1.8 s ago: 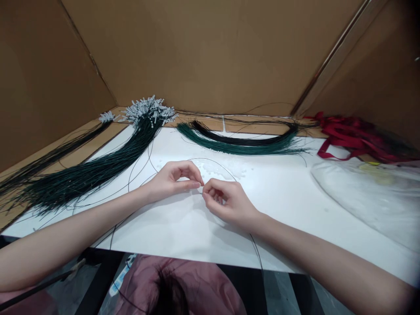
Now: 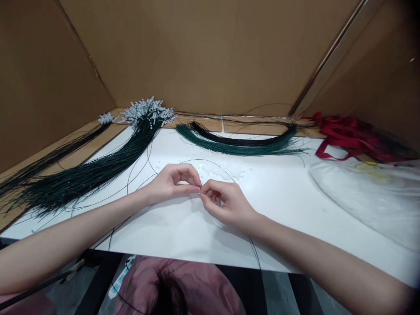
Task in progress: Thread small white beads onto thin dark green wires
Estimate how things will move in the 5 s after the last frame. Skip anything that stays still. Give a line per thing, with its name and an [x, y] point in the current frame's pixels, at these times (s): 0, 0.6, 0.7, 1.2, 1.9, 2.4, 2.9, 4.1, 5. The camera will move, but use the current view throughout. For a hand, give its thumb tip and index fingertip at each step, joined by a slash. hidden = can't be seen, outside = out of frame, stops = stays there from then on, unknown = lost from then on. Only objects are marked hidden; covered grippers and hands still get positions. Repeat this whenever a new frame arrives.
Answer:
right hand: [205, 198]/[204, 201] [203, 193]/[204, 195] [204, 192]/[205, 194] [204, 191]/[207, 193] [204, 190]/[207, 194] [204, 191]/[207, 193] [202, 193]/[207, 192] [205, 195]/[203, 196] [204, 196]/[205, 198]

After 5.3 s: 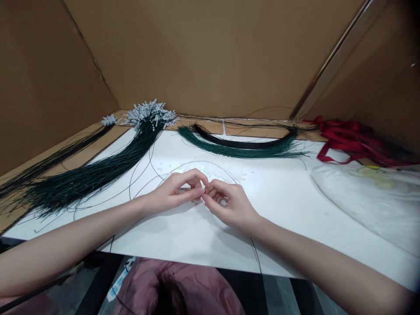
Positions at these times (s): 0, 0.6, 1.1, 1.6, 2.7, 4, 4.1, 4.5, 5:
left hand: [203, 192]/[206, 188] [203, 192]/[206, 187] [203, 192]/[206, 189] [203, 194]/[205, 192] [202, 196]/[205, 192] [202, 197]/[205, 192] [202, 197]/[205, 192] [203, 197]/[205, 193] [204, 198]/[205, 197]
right hand: [206, 197]/[204, 200] [205, 198]/[204, 200] [205, 199]/[204, 201] [204, 200]/[204, 203] [205, 200]/[205, 203] [205, 199]/[207, 204] [205, 199]/[207, 204] [206, 200]/[208, 205] [206, 201]/[210, 206]

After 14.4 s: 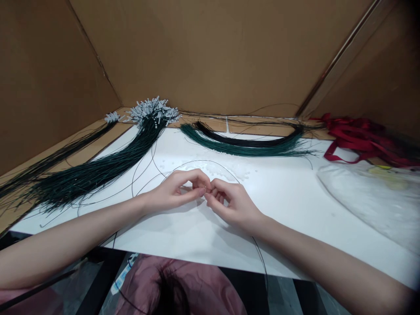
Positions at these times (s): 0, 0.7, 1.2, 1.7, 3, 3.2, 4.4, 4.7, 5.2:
thin dark green wire: [206, 192] [207, 191] [207, 188] [209, 185] stops
left hand: [205, 192]/[208, 191] [202, 191]/[204, 194] [201, 185]/[202, 187] [204, 184]/[206, 184] [202, 179]/[202, 180] [202, 178]/[204, 181] [205, 179]/[207, 181] [206, 180]/[207, 181] [205, 180]/[203, 180]
right hand: [208, 197]/[210, 201] [208, 196]/[208, 199] [209, 192]/[209, 194] [210, 189]/[210, 193] [209, 185]/[210, 192] [209, 186]/[210, 192] [210, 187]/[211, 192] [210, 185]/[211, 190] [210, 183]/[212, 188]

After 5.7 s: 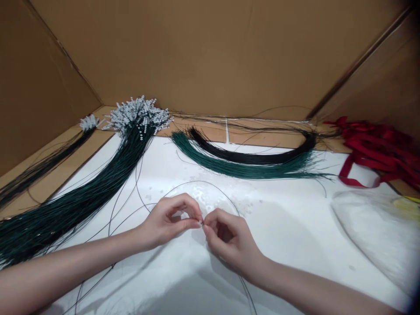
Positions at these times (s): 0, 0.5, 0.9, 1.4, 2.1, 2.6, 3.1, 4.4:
right hand: [205, 230]/[208, 236] [205, 232]/[207, 239] [206, 232]/[208, 238] [207, 232]/[207, 238] [206, 230]/[206, 239] [205, 224]/[208, 226] [204, 225]/[209, 226] [204, 232]/[207, 236]

